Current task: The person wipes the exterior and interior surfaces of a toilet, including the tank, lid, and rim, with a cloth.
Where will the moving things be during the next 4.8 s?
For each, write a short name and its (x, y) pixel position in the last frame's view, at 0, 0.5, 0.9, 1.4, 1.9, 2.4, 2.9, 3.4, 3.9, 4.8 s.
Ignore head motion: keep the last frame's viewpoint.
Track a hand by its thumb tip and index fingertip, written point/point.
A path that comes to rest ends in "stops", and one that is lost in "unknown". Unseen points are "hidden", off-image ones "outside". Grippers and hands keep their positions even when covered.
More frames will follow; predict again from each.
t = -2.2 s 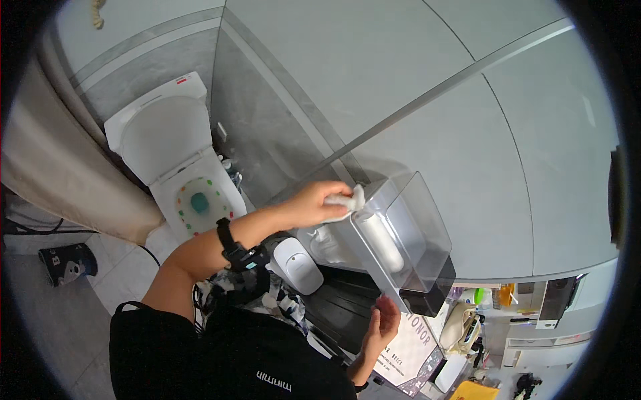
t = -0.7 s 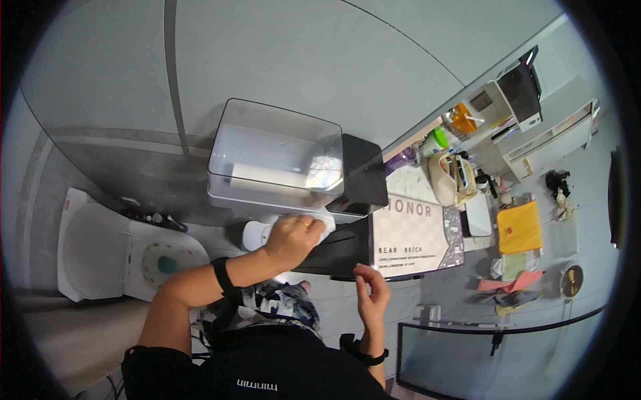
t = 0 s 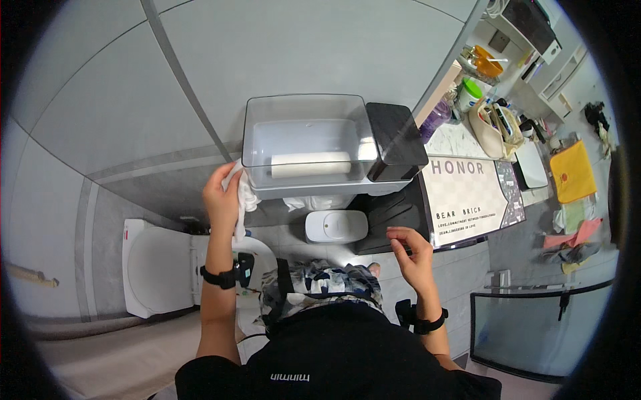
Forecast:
white cloth: (244, 196) (264, 215) (254, 211) (133, 51) (224, 184) (329, 221) (345, 250) (302, 219) (263, 213) (264, 214)
white toilet lid with bear sticker: (160, 268) (160, 268) (160, 268) (160, 268) (160, 268) (160, 268) (160, 268) (160, 268) (165, 207) (243, 233)
left hand: (237, 171)/(234, 162) (249, 171)/(255, 166) (237, 185)/(243, 182) (148, 68)/(136, 50) (234, 192)/(230, 178) (330, 232)/(322, 218) (344, 273)/(341, 262) (199, 248)/(187, 241) (162, 221)/(145, 217) (289, 257)/(287, 257)
right hand: (394, 238)/(392, 232) (395, 244)/(393, 239) (393, 242)/(391, 238) (388, 230)/(385, 226) (391, 228)/(388, 226) (342, 226)/(333, 202) (352, 258)/(333, 230) (308, 227)/(291, 205) (271, 219)/(254, 198) (270, 219)/(257, 205)

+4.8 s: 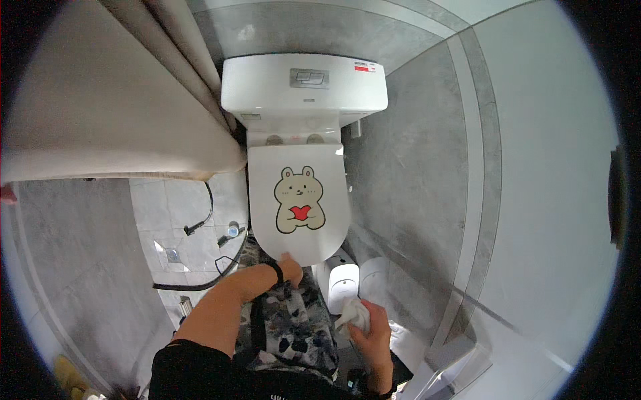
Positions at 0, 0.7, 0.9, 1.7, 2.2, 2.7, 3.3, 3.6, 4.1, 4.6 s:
white cloth: (354, 314) (368, 262) (365, 179) (332, 106) (326, 95) (324, 108) (330, 102) (313, 112) (312, 97) (299, 106)
white toilet lid with bear sticker: (298, 203) (314, 204) (294, 195) stops
left hand: (293, 281)/(290, 272) (298, 262)/(296, 252) (290, 202)/(291, 190) (247, 75)/(226, 65) (248, 77)/(228, 67) (248, 78)/(227, 68) stops
right hand: (350, 325)/(363, 299) (367, 264)/(383, 248) (368, 183)/(380, 166) (333, 114)/(329, 97) (337, 101)/(332, 77) (339, 113)/(331, 86) (340, 107)/(335, 81) (318, 115)/(323, 90) (304, 114)/(305, 87) (308, 116)/(302, 89)

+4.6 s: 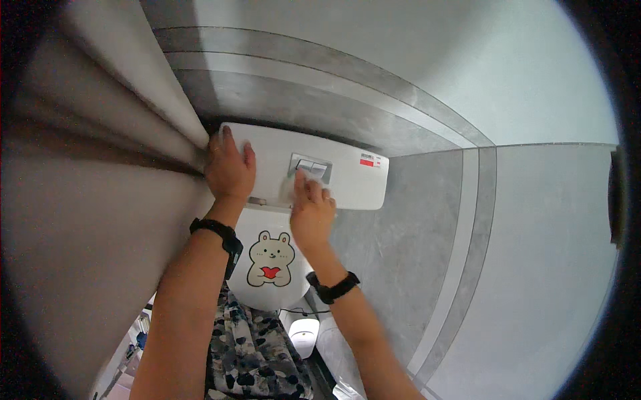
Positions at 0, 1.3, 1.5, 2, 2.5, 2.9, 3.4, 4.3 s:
white cloth: (294, 185) (314, 188) (297, 169) (298, 177) (298, 166) (318, 185) (303, 182) (320, 194)
right hand: (301, 197)/(302, 169) (291, 190)/(297, 166) (288, 188)/(296, 165) (291, 191)/(297, 167) (291, 179)/(302, 155) (310, 201)/(321, 179) (298, 200)/(311, 178) (313, 207)/(325, 187)

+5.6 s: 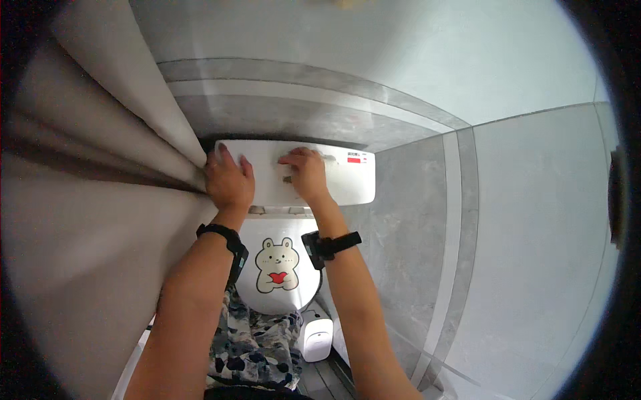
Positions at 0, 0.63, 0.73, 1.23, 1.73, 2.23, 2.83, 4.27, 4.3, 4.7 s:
white cloth: (322, 158) (340, 160) (338, 162) (335, 159) (333, 156) (327, 155) (331, 159) (331, 159) (329, 162) (295, 175)
right hand: (300, 168)/(290, 155) (329, 171)/(330, 166) (327, 170)/(328, 165) (320, 164)/(325, 163) (297, 158)/(300, 155) (292, 157)/(296, 156) (321, 163)/(327, 159) (315, 162)/(317, 157) (308, 161)/(308, 156) (287, 180)/(285, 176)

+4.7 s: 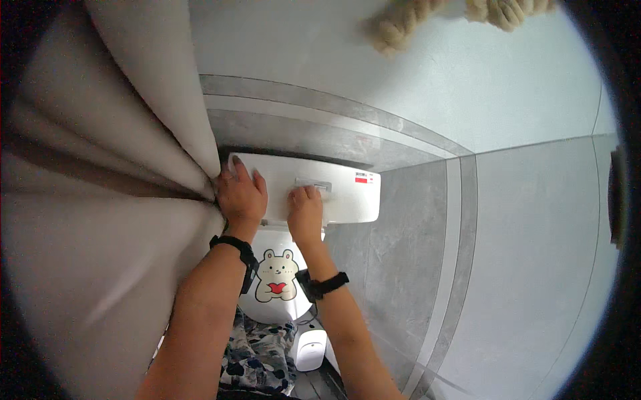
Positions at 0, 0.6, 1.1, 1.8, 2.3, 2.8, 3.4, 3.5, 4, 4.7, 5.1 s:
white cloth: (302, 190) (323, 203) (316, 208) (313, 205) (320, 201) (312, 204) (324, 217) (330, 199) (322, 185) (359, 178) (332, 167)
right hand: (295, 194)/(293, 191) (297, 196)/(298, 193) (294, 207)/(301, 198) (294, 204)/(298, 185) (296, 199)/(300, 183) (294, 206)/(295, 189) (317, 220)/(329, 203) (322, 208)/(337, 191) (315, 200)/(323, 181) (351, 179)/(361, 165) (327, 177)/(335, 159)

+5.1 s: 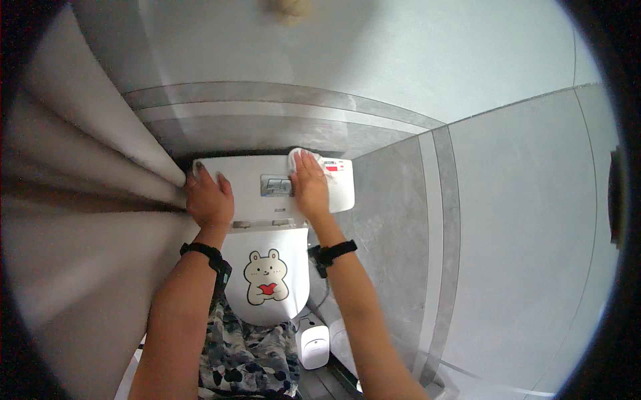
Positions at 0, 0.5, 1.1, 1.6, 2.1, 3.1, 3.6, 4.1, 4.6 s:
white cloth: (302, 160) (350, 184) (304, 161) (298, 164) (296, 175) (322, 177) (322, 201) (310, 207) (311, 204)
right hand: (299, 171)/(304, 152) (343, 188)/(358, 176) (283, 169)/(302, 149) (280, 177)/(285, 162) (281, 179)/(281, 171) (314, 179)/(313, 164) (310, 210)/(308, 193) (300, 214)/(294, 196) (298, 210)/(292, 195)

